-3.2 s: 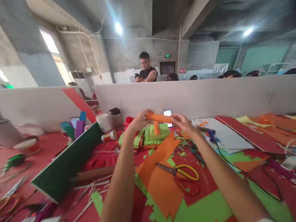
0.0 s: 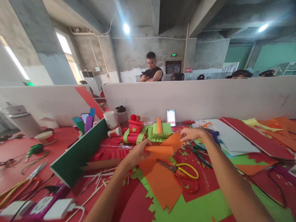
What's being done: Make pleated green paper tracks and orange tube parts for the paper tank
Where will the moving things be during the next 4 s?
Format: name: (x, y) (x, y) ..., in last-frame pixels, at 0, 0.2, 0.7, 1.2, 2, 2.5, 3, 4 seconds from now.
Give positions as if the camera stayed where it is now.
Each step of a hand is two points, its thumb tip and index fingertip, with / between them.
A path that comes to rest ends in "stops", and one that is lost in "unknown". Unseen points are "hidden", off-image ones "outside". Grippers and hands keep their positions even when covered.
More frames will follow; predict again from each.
orange paper tube: (159, 150) (156, 141) (150, 133) (148, 131) (143, 128) (150, 134) (153, 137) (151, 135)
cut orange paper sheet: (161, 170) (162, 163) (169, 152) (169, 152) (175, 141) (185, 141) (193, 141) (193, 141)
left hand: (151, 152)/(151, 148) (150, 146)/(147, 142) (147, 140)/(142, 137) (145, 139)/(140, 135) (142, 136)/(137, 133) (147, 141)/(143, 137) (150, 143)/(146, 140) (147, 142)/(144, 138)
right hand: (182, 142)/(184, 143) (184, 139)/(186, 140) (192, 135)/(192, 136) (175, 147)/(181, 145) (182, 133)/(184, 134) unknown

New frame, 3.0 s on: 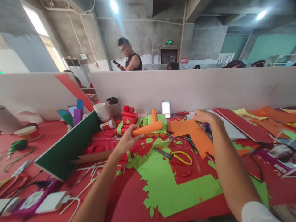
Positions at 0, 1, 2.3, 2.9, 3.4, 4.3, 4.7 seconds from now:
orange paper tube: (148, 128) (144, 127) (145, 127) (139, 121) (154, 138) stops
square green paper sheet: hidden hidden (157, 140) (170, 127) (167, 151) (178, 147) (180, 146)
left hand: (144, 134)/(140, 131) (142, 133)/(138, 130) (143, 133)/(139, 130) (138, 128)/(133, 126) (149, 143)/(146, 138) (148, 140)/(144, 136) (149, 141)/(144, 136)
right hand: (190, 121)/(193, 121) (164, 143)/(165, 142) (166, 138)/(165, 137) (177, 130)/(175, 126) (173, 139)/(170, 135) (182, 133)/(179, 132) (183, 133)/(181, 131)

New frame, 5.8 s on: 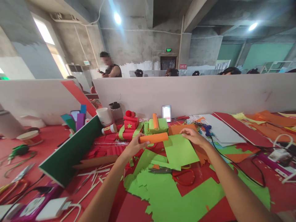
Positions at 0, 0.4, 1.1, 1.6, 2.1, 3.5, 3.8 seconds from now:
orange paper tube: (154, 138) (157, 142) (154, 145) stops
square green paper sheet: (181, 151) (187, 143) (175, 145) (155, 132) (144, 123) (145, 123) (148, 125)
left hand: (151, 142)/(146, 139) (153, 146)/(149, 142) (153, 143)/(153, 140) (150, 137)/(146, 147) (144, 133)/(144, 134) (143, 131)/(140, 134) (145, 133)/(143, 131)
right hand: (182, 135)/(181, 135) (188, 129)/(186, 129) (182, 130)/(180, 129) (182, 128)/(180, 127) (173, 165)/(170, 158) (182, 179)/(173, 166) (183, 178)/(174, 170)

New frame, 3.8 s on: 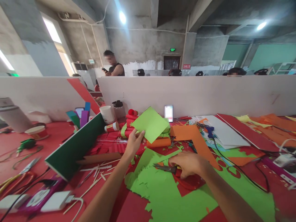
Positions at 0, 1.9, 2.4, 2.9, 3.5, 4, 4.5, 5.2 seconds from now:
square green paper sheet: (150, 124) (150, 123) (150, 123) (153, 125) (156, 127) (154, 127) (160, 129) (159, 133)
scissors with yellow and red handles: (175, 170) (167, 146) (167, 145) (166, 145) (166, 146) stops
left hand: (147, 132)/(145, 130) (151, 134)/(146, 135) (150, 134)/(145, 135) (152, 135)/(149, 132) (152, 135)/(151, 136) (151, 134)/(151, 136) (153, 135)/(151, 143) (156, 137)/(154, 144)
right hand: (184, 179)/(175, 170) (166, 151)/(166, 150) (164, 152)/(166, 149) (163, 150)/(164, 150) (161, 152)/(163, 150) (159, 150)/(163, 151) stops

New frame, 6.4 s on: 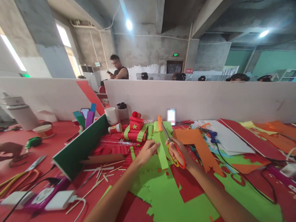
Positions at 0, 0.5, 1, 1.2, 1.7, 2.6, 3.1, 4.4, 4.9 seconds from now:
square green paper sheet: (163, 142) (177, 188) stops
scissors with yellow and red handles: (172, 143) (175, 143) (170, 146) (168, 148) (168, 148) (186, 133) (188, 143) hidden (200, 160)
long green paper strip: (162, 154) (161, 151) (163, 155) (163, 155) (164, 155) (161, 154) (158, 163) (160, 168) (168, 166)
left hand: (160, 143)/(157, 151) (156, 139)/(155, 148) (160, 140)/(158, 152) (161, 140)/(158, 152) (161, 140)/(158, 153) (155, 141)/(151, 148) (156, 151)/(156, 151) (166, 162)/(163, 159) (166, 151)/(162, 154)

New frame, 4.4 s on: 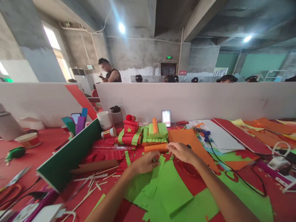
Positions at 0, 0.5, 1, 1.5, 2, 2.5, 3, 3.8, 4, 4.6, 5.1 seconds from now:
long green paper strip: (156, 171) (164, 168) (162, 166) (165, 164) (166, 165) (165, 168) (165, 171) (159, 167) (159, 165) (162, 162) (163, 163)
left hand: (162, 164)/(159, 162) (161, 154)/(157, 157) (161, 150)/(160, 152) (160, 148)/(160, 152) (161, 149)/(160, 152) (161, 150)/(160, 153) (161, 151)/(159, 155) (161, 150)/(161, 148) (160, 148)/(160, 146) (160, 148)/(160, 149) (160, 148)/(161, 150)
right hand: (167, 148)/(167, 153) (161, 153)/(163, 152) (162, 151)/(160, 151) (161, 150)/(160, 149) (162, 148)/(161, 149) (162, 149)/(161, 152) (161, 152)/(160, 153) (161, 148)/(162, 147) stops

